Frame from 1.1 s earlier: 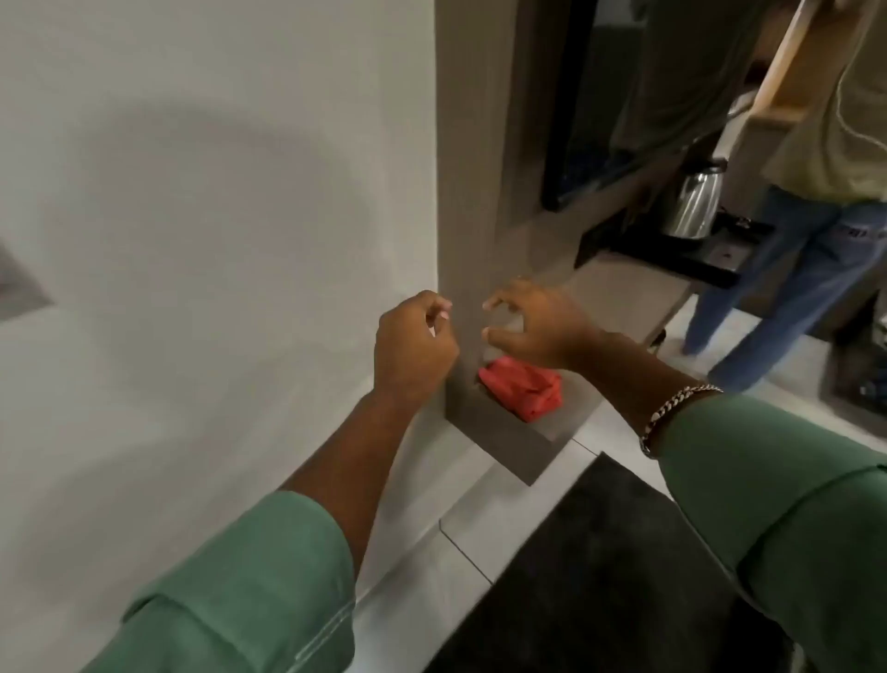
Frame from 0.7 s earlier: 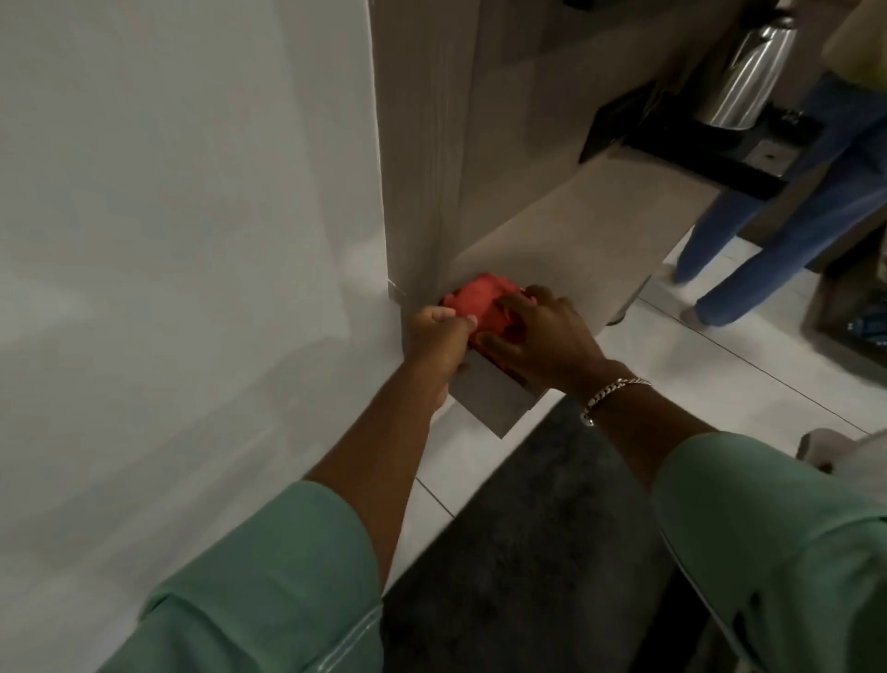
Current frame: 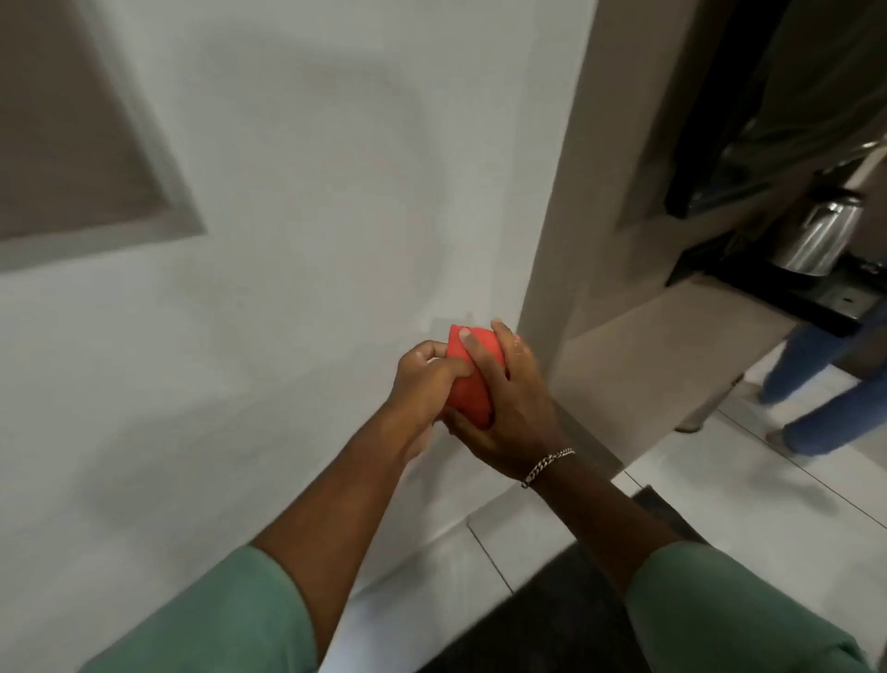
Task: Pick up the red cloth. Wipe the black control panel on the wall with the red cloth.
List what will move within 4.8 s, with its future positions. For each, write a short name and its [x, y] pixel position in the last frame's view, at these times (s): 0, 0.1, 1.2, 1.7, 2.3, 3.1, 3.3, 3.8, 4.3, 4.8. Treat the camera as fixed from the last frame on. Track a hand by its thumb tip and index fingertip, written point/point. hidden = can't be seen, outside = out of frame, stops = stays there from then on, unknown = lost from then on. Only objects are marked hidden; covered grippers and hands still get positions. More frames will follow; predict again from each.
red cloth: [473, 373] [383, 353] hidden hidden hidden hidden hidden hidden hidden hidden
left hand: [457, 364]/[459, 354] [382, 346]/[391, 330] unknown
right hand: [428, 408]/[452, 327] [358, 396]/[374, 301] unknown

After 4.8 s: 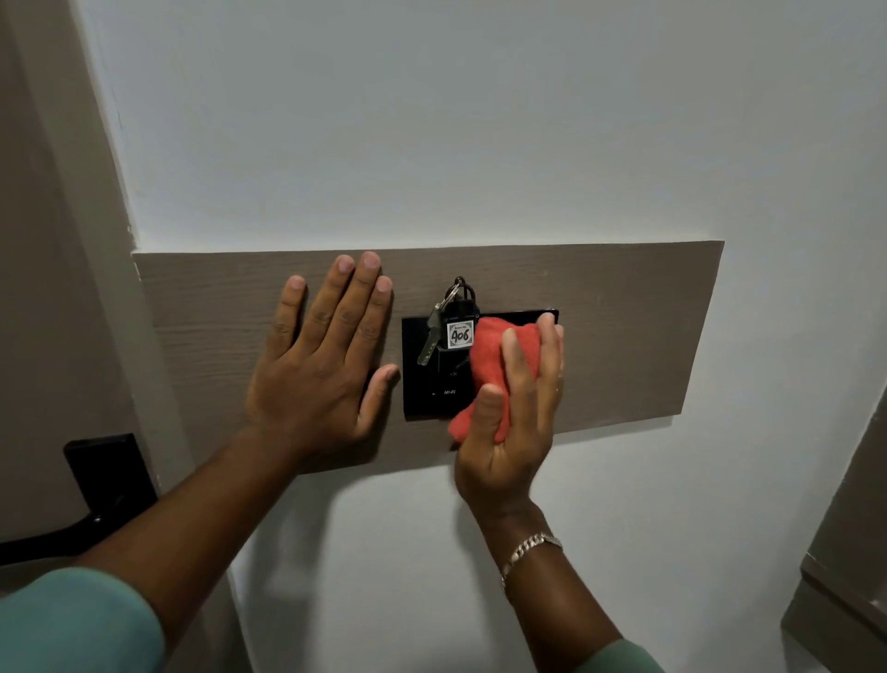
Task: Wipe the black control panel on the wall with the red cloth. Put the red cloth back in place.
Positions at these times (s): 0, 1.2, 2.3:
red cloth: [503, 375] [546, 368] outside
left hand: [389, 356]/[374, 271] [547, 368]/[523, 352] outside
right hand: [485, 383]/[499, 331] [535, 394]/[577, 316] outside

